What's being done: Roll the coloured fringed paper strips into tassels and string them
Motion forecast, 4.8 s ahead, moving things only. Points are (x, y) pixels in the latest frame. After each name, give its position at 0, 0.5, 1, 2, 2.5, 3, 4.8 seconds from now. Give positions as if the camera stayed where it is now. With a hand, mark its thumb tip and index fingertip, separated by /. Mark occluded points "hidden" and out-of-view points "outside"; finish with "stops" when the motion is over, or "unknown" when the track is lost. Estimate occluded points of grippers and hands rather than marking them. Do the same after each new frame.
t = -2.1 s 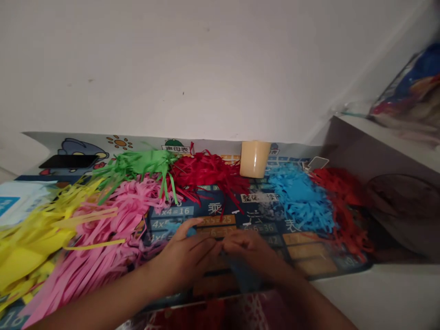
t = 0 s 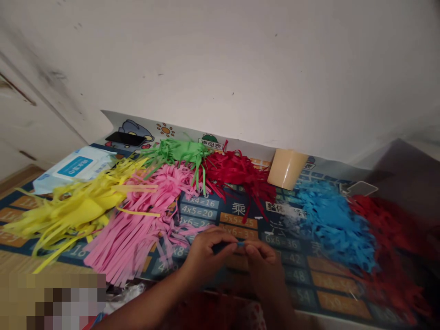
blue fringed paper tassel: (221, 268) (233, 257) (236, 246) (231, 253) (223, 254) (211, 296) (208, 284)
left hand: (235, 243)/(238, 246) (238, 248)/(242, 252) (238, 254)/(237, 244) (245, 274)/(248, 278) (243, 277)/(238, 280) (230, 276)/(227, 281) (220, 245)/(218, 242)
right hand: (244, 245)/(240, 248) (246, 252)/(242, 256) (245, 254)/(241, 248) (254, 273)/(251, 278) (261, 285)/(257, 285) (264, 316)/(258, 311) (236, 255)/(229, 263)

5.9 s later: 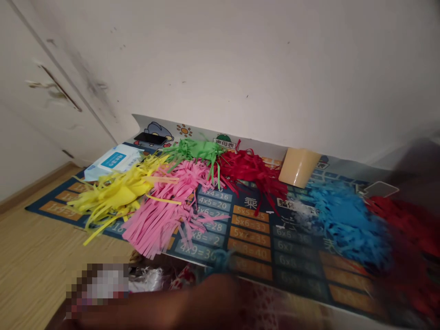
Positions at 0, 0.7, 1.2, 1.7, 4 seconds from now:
blue fringed paper tassel: (220, 265) hidden hidden hidden (238, 293)
red fringed paper strip: hidden (243, 166) (242, 166) (246, 168) (256, 243)

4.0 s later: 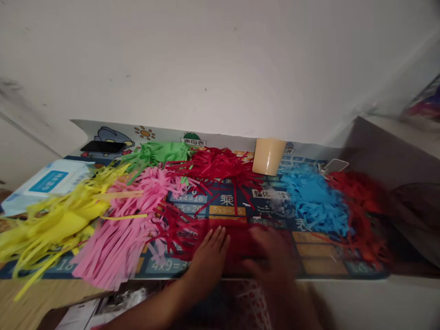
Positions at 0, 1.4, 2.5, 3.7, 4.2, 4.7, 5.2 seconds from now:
red fringed paper strip: (235, 241) (227, 230) (220, 224) (220, 223) (220, 222) (220, 223) (224, 224)
left hand: (220, 256)/(230, 237) (210, 223)/(212, 225) (207, 218)/(204, 225) (208, 222)/(211, 224) (208, 219)/(206, 223) (207, 220)/(211, 221) (218, 219)/(219, 225)

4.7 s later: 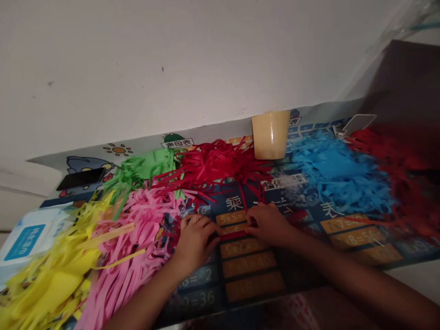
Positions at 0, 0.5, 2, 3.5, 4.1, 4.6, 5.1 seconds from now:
red fringed paper strip: (232, 236) (237, 237) (234, 240) (237, 299) (232, 299) (230, 302) (236, 299)
left hand: (217, 237)/(221, 237) (228, 235)/(232, 241) (224, 243)/(230, 243) (226, 274)/(231, 270) (232, 255)/(234, 258) (231, 269)/(239, 269) (237, 276)/(242, 280)
right hand: (247, 230)/(250, 228) (240, 232)/(241, 233) unknown

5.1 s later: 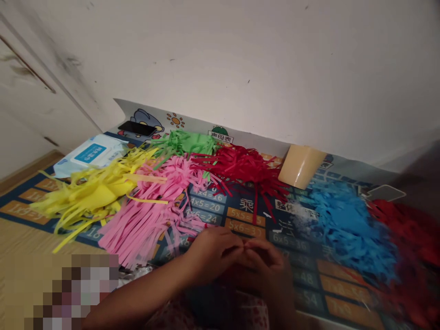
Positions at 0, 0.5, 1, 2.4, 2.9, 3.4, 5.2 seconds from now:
red fringed paper strip: (234, 268) (229, 252) (229, 259) (214, 276) (220, 284) (230, 296) hidden
thin white string with needle: hidden hidden hidden outside outside (259, 261) hidden
left hand: (243, 250)/(244, 256) (245, 262)/(244, 251) (247, 268)/(248, 261) outside unknown
right hand: (247, 251)/(246, 248) (245, 259)/(245, 250) (250, 266)/(251, 270) outside outside (271, 264)/(262, 257) (238, 222)/(231, 213)

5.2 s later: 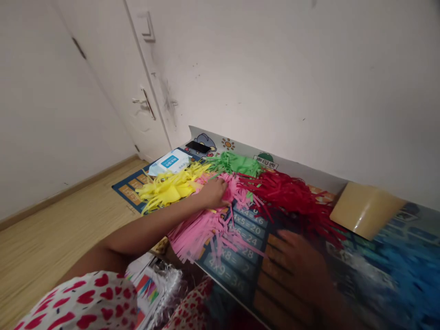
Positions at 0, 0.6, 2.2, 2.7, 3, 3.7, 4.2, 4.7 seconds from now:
pink fringed paper strip: (219, 194) (212, 197) (219, 188) (247, 168) (265, 222) (281, 266) (273, 257) (294, 267)
left hand: (231, 205)/(228, 192) (184, 202)/(184, 196) (205, 172)/(207, 171) (244, 176)/(249, 171) (245, 239)/(263, 231) (268, 287)/(278, 275) (244, 242)/(254, 240) (301, 298)/(311, 279)
right hand: (287, 246)/(280, 235) (232, 201)/(226, 195) (216, 207)/(219, 201) (235, 200)/(228, 189) (270, 221)/(254, 212) (288, 287)/(289, 270) (291, 282)/(281, 277) (301, 280)/(290, 272)

